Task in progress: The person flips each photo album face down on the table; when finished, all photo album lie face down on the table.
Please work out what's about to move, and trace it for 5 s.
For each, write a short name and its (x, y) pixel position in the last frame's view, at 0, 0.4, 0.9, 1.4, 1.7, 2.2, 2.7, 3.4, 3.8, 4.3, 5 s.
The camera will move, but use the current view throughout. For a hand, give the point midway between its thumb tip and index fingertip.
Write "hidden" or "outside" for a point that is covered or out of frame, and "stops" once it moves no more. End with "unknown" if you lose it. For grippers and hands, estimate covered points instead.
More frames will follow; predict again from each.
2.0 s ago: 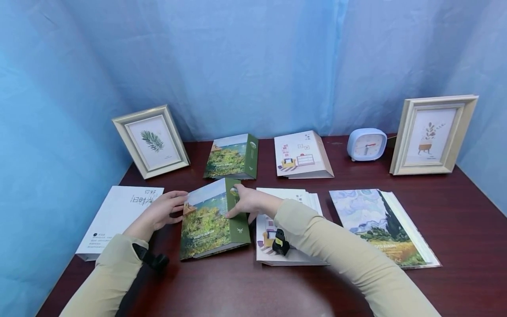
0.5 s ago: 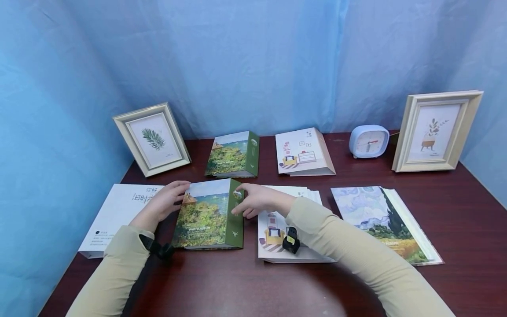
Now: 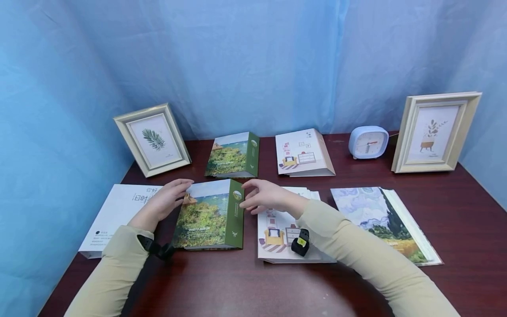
white and pink photo album with furniture drawing: (293, 223) (293, 223) (293, 223) (293, 223) (293, 223) (293, 223) (293, 223) (293, 222) (293, 221) (283, 214) (278, 207)
left hand: (198, 182) (205, 180) (224, 181) (245, 189) (252, 193) (262, 200) (267, 202) (272, 199) (270, 193) (261, 178) (258, 167)
right hand: (245, 195) (255, 192) (267, 194) (281, 195) (288, 196) (296, 201) (296, 206) (296, 206) (295, 202) (286, 191) (271, 191)

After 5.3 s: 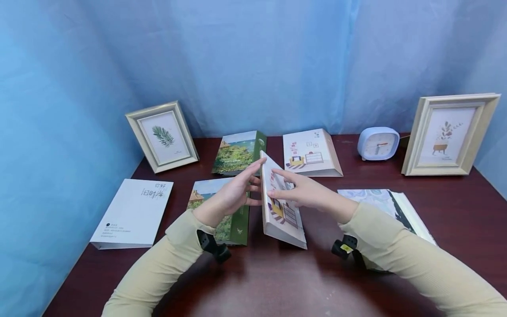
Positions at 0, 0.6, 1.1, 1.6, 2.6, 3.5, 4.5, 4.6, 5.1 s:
white and pink photo album with furniture drawing: (281, 203) (284, 197) (296, 194) (296, 202) (295, 215) stops
left hand: (266, 160) (274, 168) (285, 175) (288, 182) (288, 207) (289, 209) (298, 200) (300, 199) (317, 195)
right hand: (275, 180) (286, 167) (300, 163) (305, 174) (320, 203) (321, 208) (333, 204) (335, 203) (354, 199)

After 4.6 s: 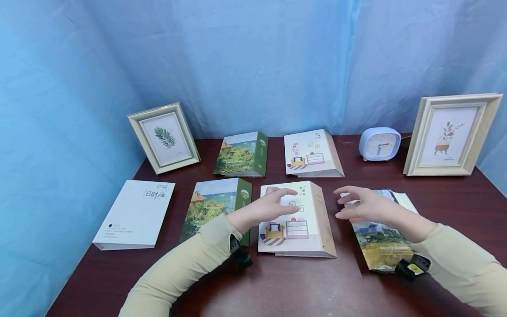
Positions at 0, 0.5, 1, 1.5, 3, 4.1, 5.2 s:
photo album with wheat field and cypress cover: (392, 229) (392, 229) (392, 229) (392, 229) (392, 230) (383, 223) (368, 216)
left hand: (302, 200) (318, 195) (338, 200) (351, 210) (358, 218) (359, 213) (351, 201)
right hand: (337, 204) (356, 200) (379, 201) (386, 205) (386, 218) (381, 209) (369, 202)

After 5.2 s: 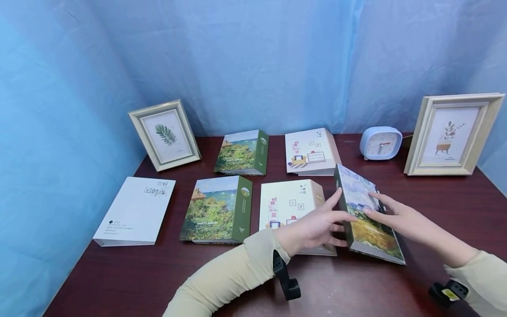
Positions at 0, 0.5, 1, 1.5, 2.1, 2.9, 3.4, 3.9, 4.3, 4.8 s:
photo album with wheat field and cypress cover: (368, 215) (367, 214) (371, 208) (388, 205) (392, 211) (393, 224) (392, 226) stops
left hand: (351, 200) (351, 195) (369, 192) (378, 203) (384, 218) (379, 229) (373, 227) (369, 223) (356, 211) (322, 197)
right hand: (369, 201) (367, 199) (375, 186) (394, 178) (411, 185) (420, 209) (418, 214) (414, 214) (408, 202) (375, 189)

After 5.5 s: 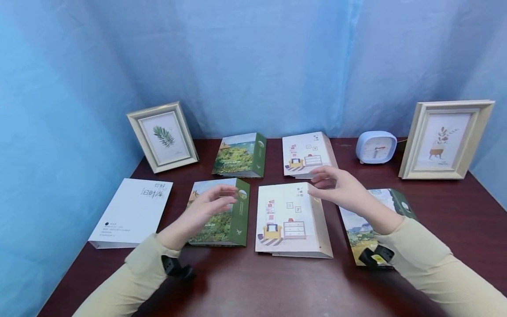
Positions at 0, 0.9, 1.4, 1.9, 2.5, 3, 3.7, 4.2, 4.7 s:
white photo album with black lettering: (131, 212) (131, 212) (131, 212) (132, 212) (132, 213) (135, 211) (140, 211) (141, 204) (135, 201)
left hand: (239, 193) (126, 199) (110, 219) (119, 222) (118, 219) unknown
right hand: (312, 182) (253, 182) (211, 193) (171, 218) (157, 229) (157, 238) (158, 236) (157, 235) (162, 218)

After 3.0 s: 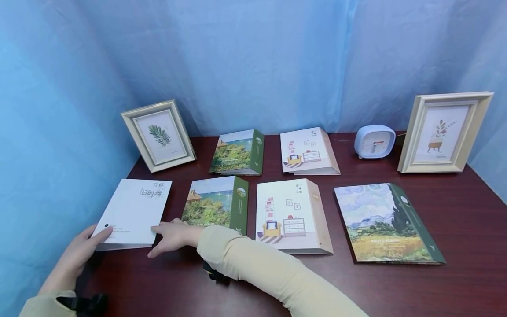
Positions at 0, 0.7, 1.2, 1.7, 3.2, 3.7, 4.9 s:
white photo album with black lettering: (132, 213) (137, 213) (138, 205) (132, 202) (141, 195) (149, 201) (148, 205)
right hand: (155, 238) (157, 237) (156, 236) (160, 219) (169, 179) (168, 181) (185, 185)

